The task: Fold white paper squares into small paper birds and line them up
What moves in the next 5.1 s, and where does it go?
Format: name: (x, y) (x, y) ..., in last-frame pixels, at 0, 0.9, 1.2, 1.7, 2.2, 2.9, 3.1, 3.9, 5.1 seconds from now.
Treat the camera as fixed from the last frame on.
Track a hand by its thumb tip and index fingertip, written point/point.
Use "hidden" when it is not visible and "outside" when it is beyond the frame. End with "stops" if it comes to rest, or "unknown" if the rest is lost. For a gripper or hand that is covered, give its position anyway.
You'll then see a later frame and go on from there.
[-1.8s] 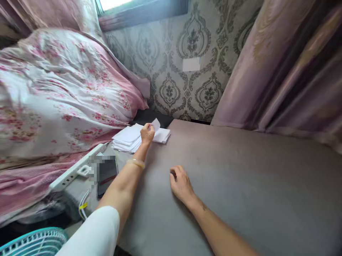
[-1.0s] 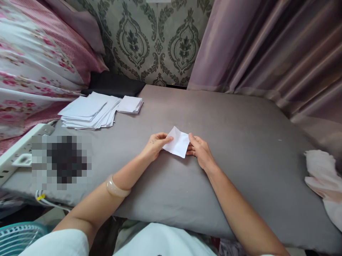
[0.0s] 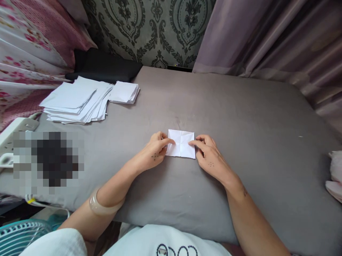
small white paper square: (181, 144) (182, 137) (181, 137) (181, 135) (181, 137) (182, 137) (183, 138) (181, 143) (183, 137)
left hand: (164, 149)/(176, 144) (171, 137)/(167, 141) (170, 138)/(166, 141) (176, 147)/(181, 147) (170, 151)/(169, 154) (179, 146)/(180, 140) (185, 150)/(182, 136) (180, 141)/(176, 132) (178, 138)/(174, 142)
right hand: (200, 151)/(189, 144) (192, 140)/(194, 145) (191, 140)/(195, 145) (190, 146)/(179, 143) (194, 151)/(185, 145) (195, 139)/(194, 130) (193, 139)/(193, 131) (186, 141)/(193, 131) (187, 141)/(189, 146)

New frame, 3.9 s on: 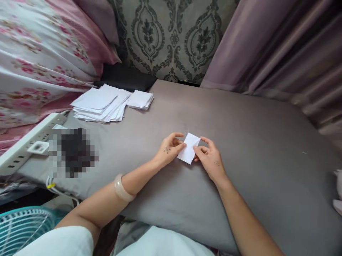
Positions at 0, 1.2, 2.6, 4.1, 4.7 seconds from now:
left hand: (188, 145)/(185, 137) (186, 143)/(182, 147) (182, 147)/(184, 148) (184, 144)/(182, 147) (184, 145)/(181, 147)
right hand: (194, 145)/(200, 138) (194, 147)/(195, 152) (195, 154)/(189, 144) (193, 145)/(192, 148) (193, 145)/(193, 149)

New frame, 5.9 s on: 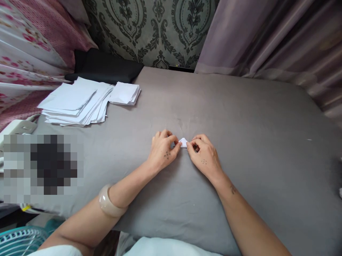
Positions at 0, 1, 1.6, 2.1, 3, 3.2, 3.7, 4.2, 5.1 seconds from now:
small white paper square: (183, 143) (183, 143) (183, 143) (185, 144) (180, 143) (180, 142) (181, 144) (183, 145) (194, 145)
left hand: (181, 143)/(178, 146) (180, 143)/(176, 146) (180, 142)/(175, 146) (180, 143)/(175, 145) (175, 144)/(169, 142) (173, 143)/(169, 142) (173, 144)/(169, 142) (181, 150)/(180, 144) (191, 147)/(193, 136)
right hand: (188, 144)/(189, 149) (188, 145)/(190, 149) (188, 144)/(189, 149) (193, 145)/(197, 148) (183, 147)/(184, 142) (176, 146)/(184, 141) (185, 148)/(185, 143) (188, 150)/(186, 143) (209, 141)/(205, 140)

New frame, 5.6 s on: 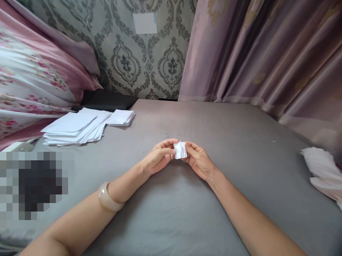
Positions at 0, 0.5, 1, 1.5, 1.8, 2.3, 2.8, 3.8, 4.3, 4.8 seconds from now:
small white paper square: (180, 150) (177, 150) (175, 147) (175, 147) (176, 149) (181, 150) (176, 149) (172, 146) stops
left hand: (177, 152)/(178, 142) (175, 150)/(178, 141) (175, 149)/(177, 140) (174, 148)/(177, 140) (176, 149)/(180, 140) (181, 152)/(183, 142) (174, 140)/(175, 144) (165, 140)/(164, 131) (173, 154)/(173, 155) (174, 152)/(172, 155)
right hand: (186, 144)/(182, 146) (183, 149)/(182, 147) (181, 150)/(179, 145) (181, 150)/(179, 146) (180, 151)/(181, 150) (185, 145)/(185, 146) (183, 146)/(186, 141) (187, 156)/(179, 151) (184, 155)/(179, 151) (184, 154)/(182, 157)

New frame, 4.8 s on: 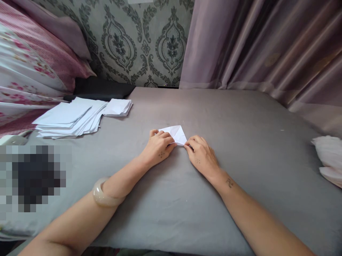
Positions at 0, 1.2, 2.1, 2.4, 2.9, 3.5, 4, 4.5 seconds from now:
left hand: (177, 143)/(174, 146) (178, 141)/(176, 141) (166, 142)/(168, 144) (168, 138)/(175, 136) (176, 143)/(177, 145) (177, 149)/(181, 147) (184, 154)/(189, 146) (180, 152)/(175, 153)
right hand: (187, 145)/(185, 148) (191, 143)/(190, 146) (187, 148)/(177, 146) (187, 149)/(175, 144) (188, 150)/(176, 148) (200, 151)/(187, 150) (201, 149)/(192, 150) (190, 141)/(188, 142)

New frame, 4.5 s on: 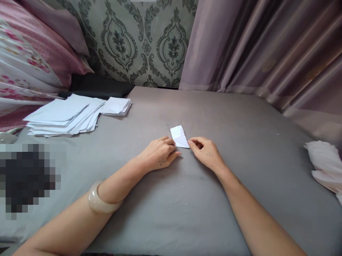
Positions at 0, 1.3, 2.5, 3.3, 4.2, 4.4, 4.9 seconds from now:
left hand: (180, 153)/(174, 154) (169, 139)/(176, 128) (179, 145)/(174, 148) (176, 148)/(174, 145) (178, 148)/(181, 150) (178, 150)/(182, 151) (184, 156)/(189, 149)
right hand: (189, 143)/(188, 143) (188, 141)/(183, 141) (189, 146)/(187, 150) (190, 150)/(180, 151) (190, 153)/(179, 156) (195, 153)/(184, 155) (203, 152)/(194, 154)

